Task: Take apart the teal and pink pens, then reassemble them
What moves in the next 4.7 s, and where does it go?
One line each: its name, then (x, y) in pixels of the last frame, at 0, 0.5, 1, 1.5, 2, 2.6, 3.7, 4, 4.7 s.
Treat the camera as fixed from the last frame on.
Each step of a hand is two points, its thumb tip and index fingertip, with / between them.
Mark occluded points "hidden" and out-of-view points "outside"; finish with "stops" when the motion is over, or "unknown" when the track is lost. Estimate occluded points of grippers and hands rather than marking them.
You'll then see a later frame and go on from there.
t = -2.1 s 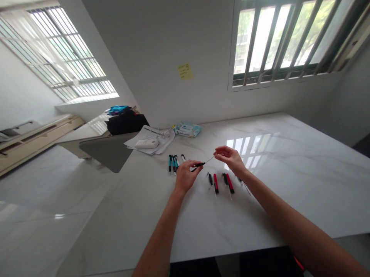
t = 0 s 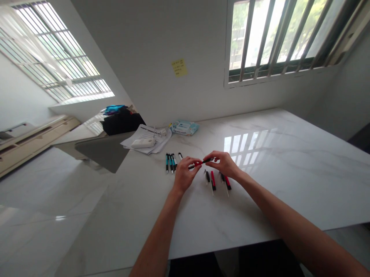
pink pen barrel: (197, 164) (197, 165) (197, 164) (197, 164) (198, 164) (189, 159) (183, 162) (182, 161) (183, 158)
black pen grip: (208, 160) (205, 162) (204, 163) (206, 162) (205, 164) hidden (181, 171) hidden hidden
black pen grip: (208, 177) (208, 177) (208, 177) (208, 177) (208, 177) (208, 177) (208, 177) (208, 177) (206, 168)
left hand: (202, 165)/(202, 163) (201, 165)/(202, 163) (201, 165)/(202, 163) (201, 165)/(202, 164) (201, 166)/(202, 164) (168, 163)/(159, 159) (176, 162)/(176, 156) (184, 161)/(185, 154) (199, 162)/(198, 157)
right hand: (206, 163)/(204, 161) (208, 162)/(208, 162) (208, 163)/(208, 163) (207, 164)/(208, 163) (207, 165)/(208, 166) (193, 164)/(190, 161) (191, 170)/(186, 163) (210, 175)/(201, 160) (207, 175)/(200, 158)

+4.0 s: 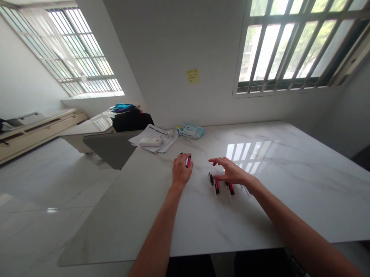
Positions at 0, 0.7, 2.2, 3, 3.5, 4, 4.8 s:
pink pen barrel: (217, 186) (217, 186) (217, 186) (217, 186) (217, 186) (217, 186) (208, 170)
black pen grip: (212, 180) (211, 169) (204, 167) (205, 167) (206, 167) (199, 158) (205, 162)
silver pen tip: (209, 175) hidden (211, 165) (212, 166) (212, 166) (205, 161) hidden
left hand: (191, 162)/(192, 155) (206, 163)/(204, 158) (209, 167)/(208, 166) (210, 168)/(210, 167) (211, 168)/(210, 166) (204, 159)/(204, 159) (210, 165)/(209, 166)
right hand: (215, 177)/(208, 161) (213, 176)/(207, 159) (212, 165)/(210, 164) (213, 166)/(213, 168) (213, 166)/(214, 170) (217, 193)/(209, 168) (212, 181)/(208, 161)

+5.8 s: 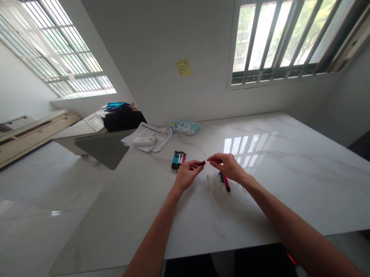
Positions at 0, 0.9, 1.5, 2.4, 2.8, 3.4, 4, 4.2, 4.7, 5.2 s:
pink pen barrel: (202, 165) (196, 162) (198, 160) (203, 168) (195, 160) (200, 172) (200, 173) (200, 174) (202, 175) (193, 162)
black pen grip: (202, 163) (195, 157) (197, 160) (203, 164) (189, 157) (202, 166) (203, 166) (203, 168) (206, 167) (223, 143)
thin ink refill: (210, 187) (211, 189) (221, 157) (210, 158) (210, 158) (209, 159) (211, 160) (211, 160) (207, 157) (204, 155)
left hand: (205, 166)/(205, 165) (199, 161)/(198, 158) (200, 163)/(200, 160) (207, 167)/(206, 164) (195, 160)/(194, 158) (205, 170)/(206, 168) (207, 172)/(206, 170) (207, 172)/(206, 170) (208, 173)/(208, 172) (194, 163)/(197, 159)
right hand: (210, 162)/(207, 161) (211, 183)/(209, 186) (219, 151)/(215, 151) (207, 163)/(204, 162) (208, 179)/(205, 180) (217, 152)/(217, 151) (217, 153)/(217, 148) (216, 153)/(217, 148) (205, 170)/(205, 167) (225, 144)/(220, 144)

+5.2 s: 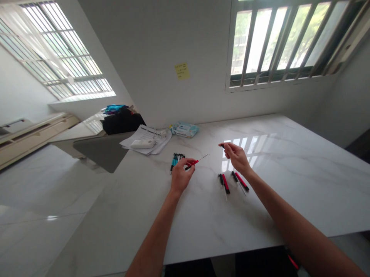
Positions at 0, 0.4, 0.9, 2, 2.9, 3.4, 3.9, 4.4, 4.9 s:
pink pen barrel: (192, 164) (191, 163) (192, 164) (197, 166) (197, 167) (198, 167) (198, 168) stops
black pen grip: (223, 145) (216, 155) (213, 159) (208, 163) (209, 163) (209, 164) (208, 166) stops
left hand: (193, 165)/(196, 162) (191, 165)/(196, 162) (193, 166)/(198, 163) (201, 167)/(202, 165) (202, 168)/(203, 166) (203, 168)/(203, 166) (203, 169)/(204, 167) stops
right hand: (224, 146)/(219, 146) (216, 158)/(214, 155) (213, 160)/(211, 159) (211, 164)/(210, 163) (212, 165)/(211, 163) (212, 163)/(213, 166) (211, 165)/(212, 165) (209, 166)/(214, 172) (210, 169)/(209, 168)

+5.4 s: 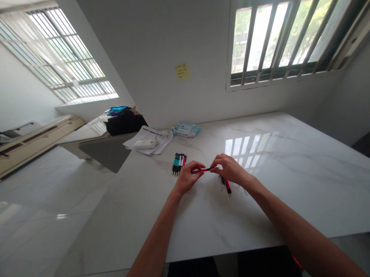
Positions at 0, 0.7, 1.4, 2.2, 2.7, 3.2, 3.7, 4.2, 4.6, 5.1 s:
pink pen barrel: (202, 170) (195, 165) (187, 164) stops
black pen grip: (209, 169) (197, 171) (185, 173) stops
black pen grip: (223, 181) (223, 181) (223, 181) (223, 181) (212, 169) (209, 169) (210, 168) (208, 170) stops
left hand: (205, 172)/(205, 169) (173, 158)/(175, 157) (177, 159)/(179, 159) (202, 164)/(204, 164) (215, 172)/(213, 167) (212, 171)/(210, 169) stops
right hand: (211, 171)/(210, 171) (202, 169)/(201, 165) (194, 170)/(191, 166) (226, 186)/(212, 166) (215, 176)/(205, 162) (220, 174)/(213, 169) (215, 167)/(214, 161) (214, 167)/(213, 164) (214, 167)/(215, 169) (215, 169)/(216, 171)

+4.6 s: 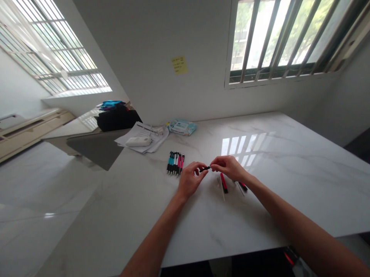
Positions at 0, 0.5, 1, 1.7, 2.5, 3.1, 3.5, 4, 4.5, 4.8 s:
pink pen barrel: (224, 183) (224, 183) (224, 183) (208, 175) (203, 173) stops
black pen grip: (204, 168) (203, 170) (196, 163) (203, 166) (202, 166) (205, 169) (206, 170) (203, 168) stops
silver pen tip: (211, 167) (210, 169) (202, 165) hidden hidden hidden hidden hidden hidden hidden
left hand: (208, 170)/(207, 168) (209, 171)/(208, 169) (199, 161)/(198, 161) (210, 170)/(209, 171) (207, 169)/(207, 167) (209, 172)/(210, 171) (211, 174)/(212, 174) (208, 172)/(209, 170) stops
right hand: (211, 167)/(211, 169) (211, 168)/(212, 171) (228, 195)/(212, 166) (213, 185)/(202, 162) (216, 164)/(210, 166) (213, 164)/(210, 164) (211, 170)/(211, 169) (225, 184)/(220, 188) (222, 184)/(218, 186) (219, 182)/(217, 186)

